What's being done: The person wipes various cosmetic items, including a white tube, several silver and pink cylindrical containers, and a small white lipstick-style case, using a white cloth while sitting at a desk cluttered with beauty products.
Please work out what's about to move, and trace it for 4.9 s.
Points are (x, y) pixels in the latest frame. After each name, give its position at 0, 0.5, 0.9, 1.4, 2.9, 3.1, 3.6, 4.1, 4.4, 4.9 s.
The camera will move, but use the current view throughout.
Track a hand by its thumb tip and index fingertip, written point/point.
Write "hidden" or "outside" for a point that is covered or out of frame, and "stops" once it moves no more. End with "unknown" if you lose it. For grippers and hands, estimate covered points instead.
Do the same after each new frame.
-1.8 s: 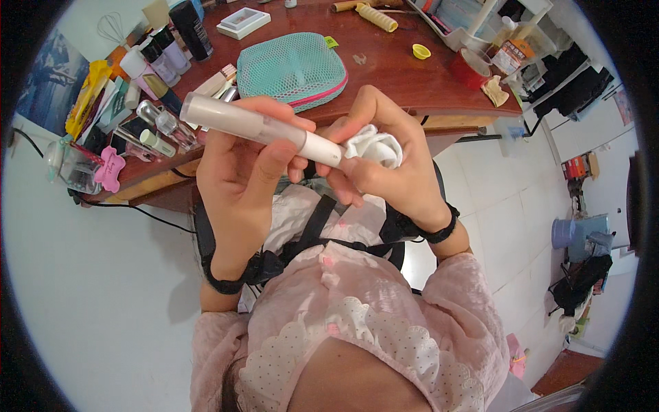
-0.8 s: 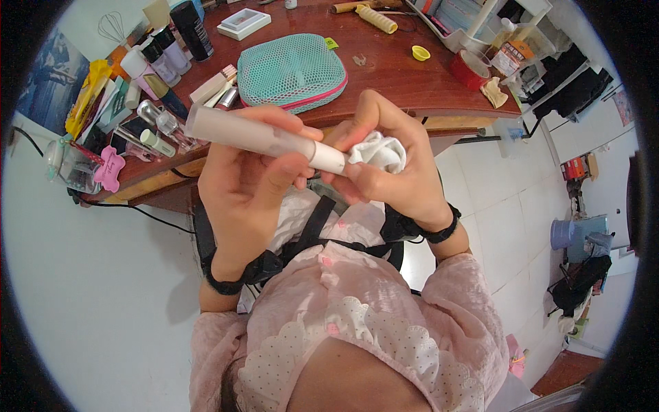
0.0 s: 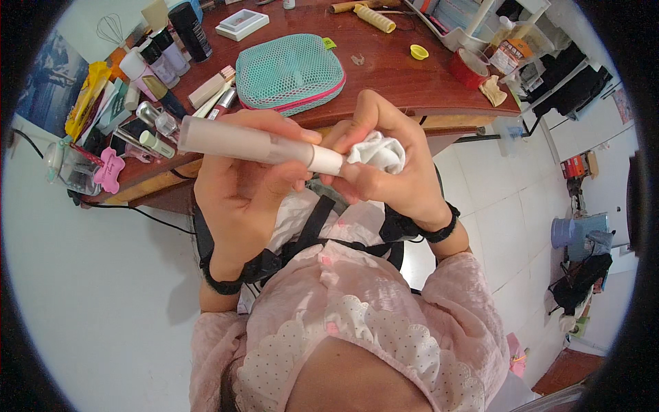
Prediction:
pale pink cosmetic tube with white cap: (267, 147) (269, 150) (264, 152) (263, 154) (261, 163) (266, 171) (268, 182) (276, 194) (278, 198) (295, 201)
left hand: (300, 162)/(283, 127) (302, 164)/(282, 129) (301, 166)/(280, 131) (300, 165)/(280, 135) (301, 171)/(268, 128) (308, 177)/(268, 127) (321, 180)/(277, 144) (324, 184)/(282, 151) (326, 190)/(279, 152) (331, 200)/(292, 164)
right hand: (347, 164)/(351, 141) (347, 168)/(351, 141) (343, 169)/(350, 143) (341, 170)/(351, 144) (338, 165)/(339, 137) (340, 165)/(345, 136) (341, 164)/(339, 133) (342, 165)/(339, 129) (346, 167)/(340, 126) (352, 171)/(339, 121)

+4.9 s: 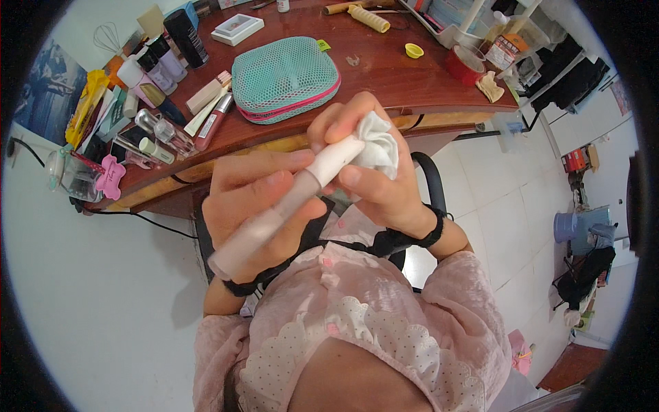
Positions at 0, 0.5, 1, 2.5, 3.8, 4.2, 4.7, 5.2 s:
pale pink cosmetic tube with white cap: (288, 205) (307, 200) (322, 199) (287, 196) (283, 153) (282, 152) (284, 174) (284, 176)
white cloth: (378, 145) (372, 144) (374, 142) (408, 142) (425, 107) (394, 139) (384, 137) (385, 136)
left hand: (324, 203)/(283, 169) (325, 191)/(311, 182) (315, 194)/(322, 182) (315, 193)/(274, 170) (304, 154)/(279, 123) (302, 159)/(276, 122) (320, 170)/(291, 137) (324, 174)/(293, 142)
right hand: (344, 173)/(331, 124) (343, 166)/(315, 130) (347, 165)/(323, 140) (359, 148)/(360, 135) (405, 88)/(397, 67) (361, 146)/(347, 117) (350, 148)/(338, 134) (353, 151)/(341, 135)

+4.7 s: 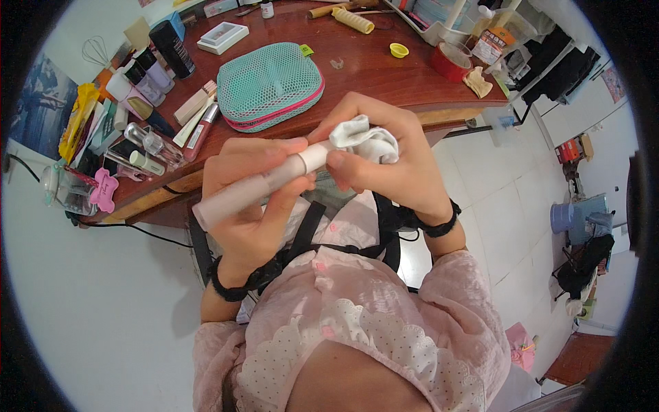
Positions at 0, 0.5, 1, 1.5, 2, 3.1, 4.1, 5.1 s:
pale pink cosmetic tube with white cap: (269, 182) (269, 184) (266, 179) (279, 158) (289, 162) (283, 158) (304, 165) (299, 178)
white cloth: (367, 140) (368, 139) (365, 140) (381, 129) (385, 105) (363, 127) (358, 132) (357, 130)
left hand: (304, 177)/(273, 145) (308, 180)/(275, 150) (305, 176)/(273, 145) (279, 169)/(270, 135) (299, 158)/(307, 125) (286, 152)/(298, 109) (303, 169)/(300, 119) (298, 179)/(309, 124)
right hand: (333, 153)/(321, 140) (336, 155)/(324, 141) (335, 158)/(324, 143) (352, 133)/(330, 122) (355, 110)/(340, 91) (344, 129)/(345, 104) (325, 140)/(315, 108) (333, 143)/(314, 112)

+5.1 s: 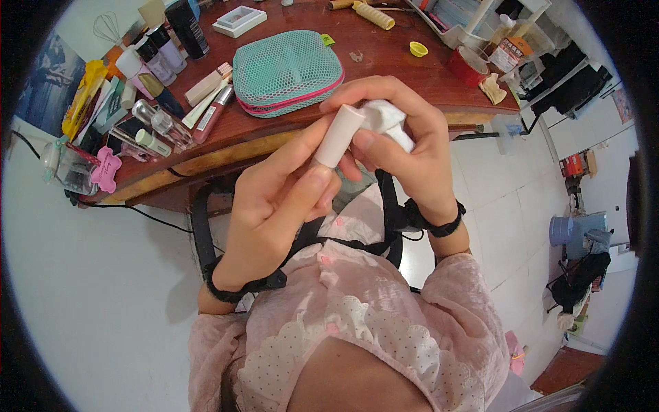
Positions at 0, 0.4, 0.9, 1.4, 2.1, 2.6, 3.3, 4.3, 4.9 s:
pale pink cosmetic tube with white cap: (321, 167) (304, 153) (314, 153) (320, 149) (320, 147) (316, 147) (317, 149) (319, 171) (313, 172)
white cloth: (386, 123) (370, 124) (360, 129) (375, 120) (377, 134) (374, 137) (379, 134) (403, 127) (414, 121)
left hand: (322, 167)/(335, 112) (311, 155)/(316, 95) (319, 156)/(318, 106) (322, 154)/(323, 108) (321, 150)/(323, 107) (320, 147)/(323, 106) (322, 150)/(331, 113) (315, 159)/(340, 115) (316, 161)/(332, 113)
right hand: (360, 134)/(344, 100) (356, 132)/(365, 90) (342, 136)/(340, 96) (354, 120)/(354, 99) (347, 127)/(352, 114) (340, 126)/(352, 113) (359, 110)/(371, 102) (394, 111)/(391, 82) (436, 80)/(391, 76)

